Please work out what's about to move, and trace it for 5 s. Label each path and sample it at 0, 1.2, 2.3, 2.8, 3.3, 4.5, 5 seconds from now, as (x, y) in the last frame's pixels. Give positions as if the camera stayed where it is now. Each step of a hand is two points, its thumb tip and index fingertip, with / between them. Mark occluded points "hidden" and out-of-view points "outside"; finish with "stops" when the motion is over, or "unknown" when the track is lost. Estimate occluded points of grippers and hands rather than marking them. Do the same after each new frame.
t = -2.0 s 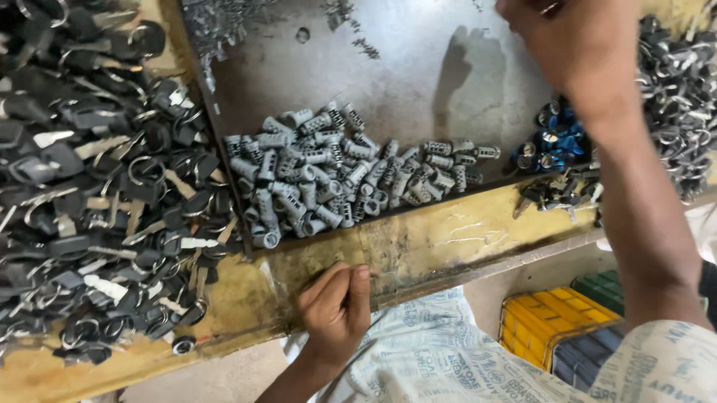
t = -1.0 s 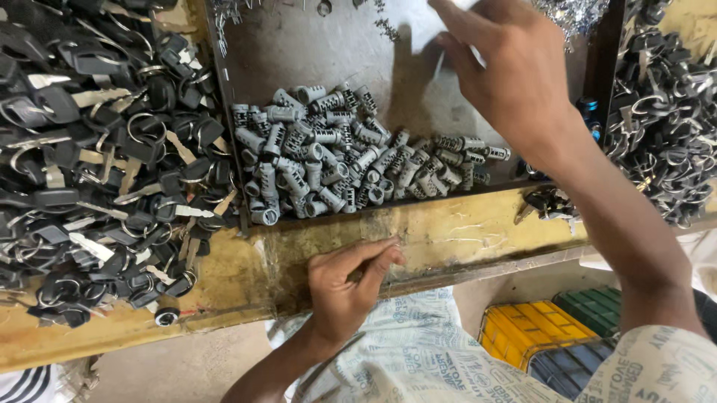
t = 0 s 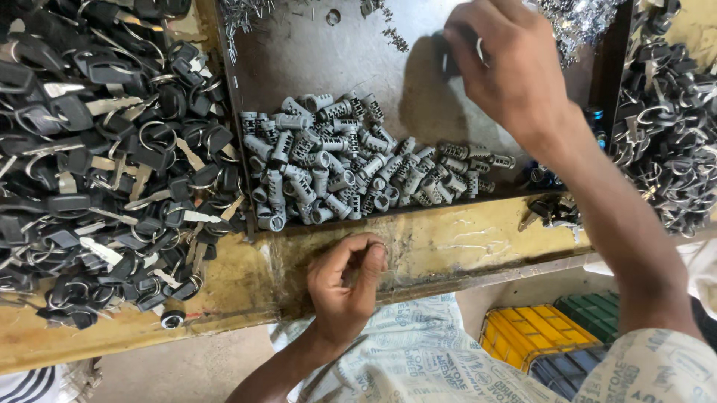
small round metal lock insert: hidden (447, 204) (370, 212) hidden hidden (401, 255) (410, 255)
left hand: (377, 249)/(381, 247) (439, 203)/(437, 204) (367, 209)/(372, 213) (388, 257)/(385, 254) (386, 254)/(389, 254) (400, 264)/(409, 261) (386, 253)/(391, 250)
right hand: (457, 29)/(457, 33) (462, 193)/(447, 200) (454, 95)/(450, 92) unknown

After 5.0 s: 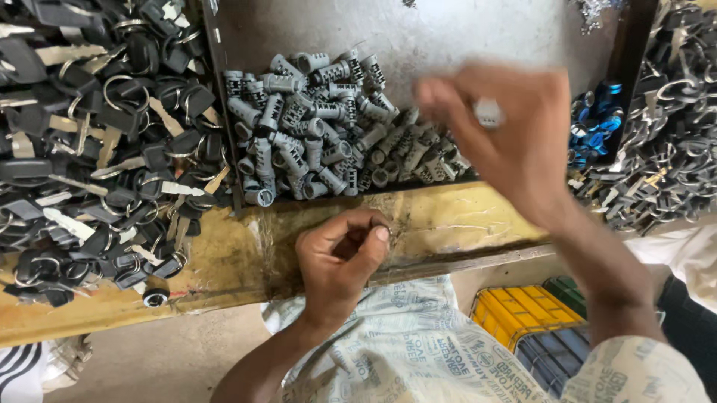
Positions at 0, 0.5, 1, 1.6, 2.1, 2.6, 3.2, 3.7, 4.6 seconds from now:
grey slotted lock cylinder: hidden hidden (435, 237) (432, 274) (441, 282) (452, 294) (405, 286) (417, 241) hidden
blue lock cap: hidden hidden hidden hidden hidden hidden hidden (523, 67) (433, 284)
small round metal lock insert: (405, 234) (415, 234) (424, 233) (424, 273) hidden hidden hidden hidden hidden
left hand: (380, 232)/(386, 229) (376, 226)/(388, 230) (412, 230)/(416, 239) (422, 275)/(413, 280) (427, 284)/(416, 289) (469, 303)/(451, 286) (404, 276)/(398, 269) (418, 235)/(412, 227) (431, 283)/(420, 263)
right hand: (418, 103)/(412, 101) (442, 99)/(430, 84) (437, 239)/(440, 213) (436, 277)/(446, 259) (441, 289)/(456, 271) (435, 292)/(465, 280) (540, 153)/(548, 147) (530, 74)/(536, 63) (441, 298)/(454, 270)

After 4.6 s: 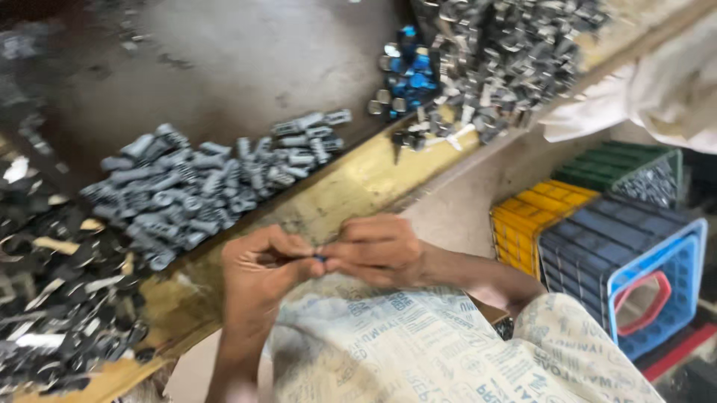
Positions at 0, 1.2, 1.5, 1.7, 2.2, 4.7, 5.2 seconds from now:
grey slotted lock cylinder: hidden (306, 250) (290, 249) (286, 253) hidden (293, 206) (293, 206)
blue lock cap: (320, 259) (309, 242) (297, 241) (293, 245) hidden (305, 201) (305, 201)
pair of black-headed keys on a ring: hidden (355, 206) (318, 212) (310, 231) (326, 206) (315, 189) (315, 189)
left hand: (324, 257)/(310, 246) (312, 243)/(311, 234) (302, 246)/(300, 231) (296, 246)/(296, 232) (322, 214)/(319, 204) (279, 210)/(289, 214) (279, 212)/(286, 213)
right hand: (327, 267)/(323, 244) (367, 205)/(361, 195) (325, 227)/(336, 217) (310, 243)/(326, 235) (330, 190)/(346, 197) (150, 4)/outside (152, 39)/(137, 26)

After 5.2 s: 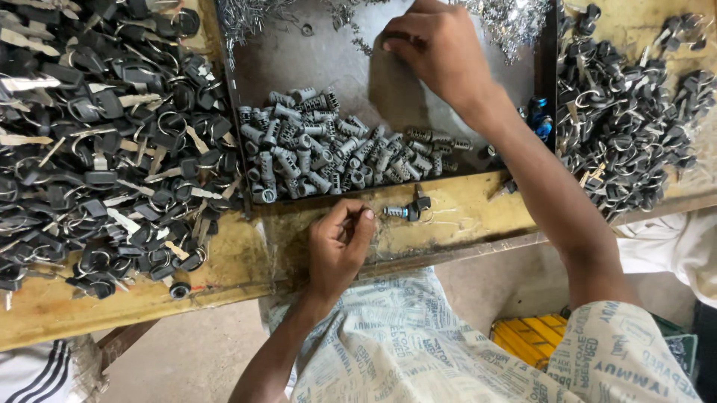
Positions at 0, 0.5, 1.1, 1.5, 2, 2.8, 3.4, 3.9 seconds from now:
small round metal lock insert: hidden (404, 226) (408, 233) (409, 232) (391, 217) hidden hidden (379, 226)
left hand: (369, 215)/(372, 220) (387, 227)/(395, 228) (397, 233)/(400, 236) (397, 231)/(401, 240) (389, 222)/(387, 217) (359, 222)/(362, 226) (352, 220)/(358, 223) (370, 228)/(382, 226)
right hand: (368, 31)/(366, 17) (416, 223)/(413, 230) (418, 228)/(412, 235) (416, 229)/(408, 233) (394, 222)/(398, 217) unknown

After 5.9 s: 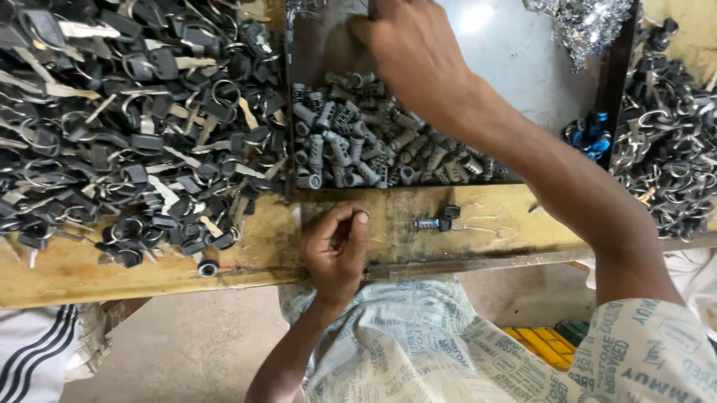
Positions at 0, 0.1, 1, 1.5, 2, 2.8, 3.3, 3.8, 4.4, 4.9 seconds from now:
small round metal lock insert: (364, 214) (365, 215) (392, 224) (411, 231) (417, 223) (424, 235) (429, 230) (435, 223) hidden hidden
left hand: (362, 218)/(364, 211) (364, 218)/(366, 212) (363, 219)/(370, 217) (401, 233)/(415, 234) (410, 232)/(417, 228) (419, 239)/(426, 239) (420, 224)/(429, 230) (428, 226)/(432, 233) (427, 227)/(420, 232) (431, 222)/(422, 222)
right hand: (362, 29)/(348, 21) (370, 34)/(356, 26) (379, 80)/(382, 66) (421, 233)/(438, 231) (438, 233)/(435, 215) (401, 98)/(405, 75) (457, 168)/(446, 156) (446, 234)/(449, 214) (438, 237)/(446, 214) (435, 238)/(444, 214)

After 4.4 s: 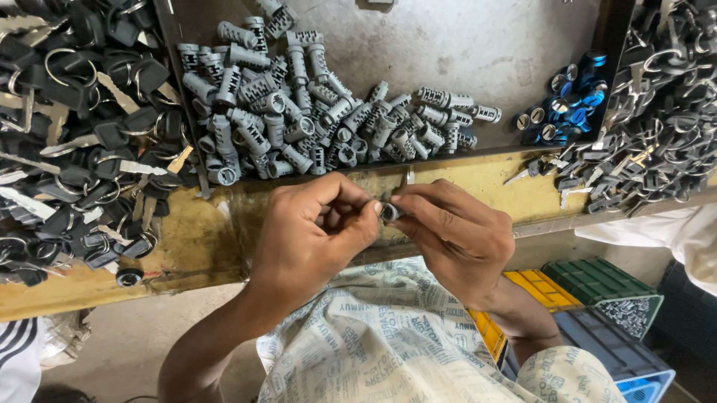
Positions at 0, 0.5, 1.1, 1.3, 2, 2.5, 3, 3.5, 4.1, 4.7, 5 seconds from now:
grey slotted lock cylinder: (382, 208) (382, 208) (382, 208) (382, 208) (382, 208) (382, 208) (382, 208) (382, 208) (382, 208) (400, 235) hidden
pair of black-headed keys on a ring: (410, 179) (410, 179) (410, 179) (410, 179) (410, 179) (410, 179) (410, 179) (410, 179) (410, 179) (424, 232) (401, 256)
grey slotted lock cylinder: (390, 212) (388, 214) (382, 213) (361, 215) (345, 211) (348, 210) (349, 208) (362, 264) (372, 239) (351, 226) (358, 237)
blue lock cap: hidden hidden hidden hidden hidden hidden hidden (368, 266) (377, 236) (355, 221) (364, 233)
left hand: (378, 212)/(371, 217) (379, 208)/(371, 207) (374, 209)/(379, 206) (354, 212)/(354, 206) (339, 206)/(338, 200) (341, 205)/(340, 199) (342, 207)/(342, 200) (378, 259)/(366, 246) (380, 232)/(389, 221) (363, 228)/(362, 210) (370, 239)/(371, 221)
right hand: (394, 220)/(400, 195) (389, 222)/(396, 196) (481, 165)/(490, 150) (524, 115)/(534, 109) (524, 84)/(542, 80) (525, 102)/(520, 111) (487, 95)/(474, 94) (372, 282)/(375, 250) (396, 233)/(401, 211) (414, 222)/(407, 215) (398, 242)/(413, 240)

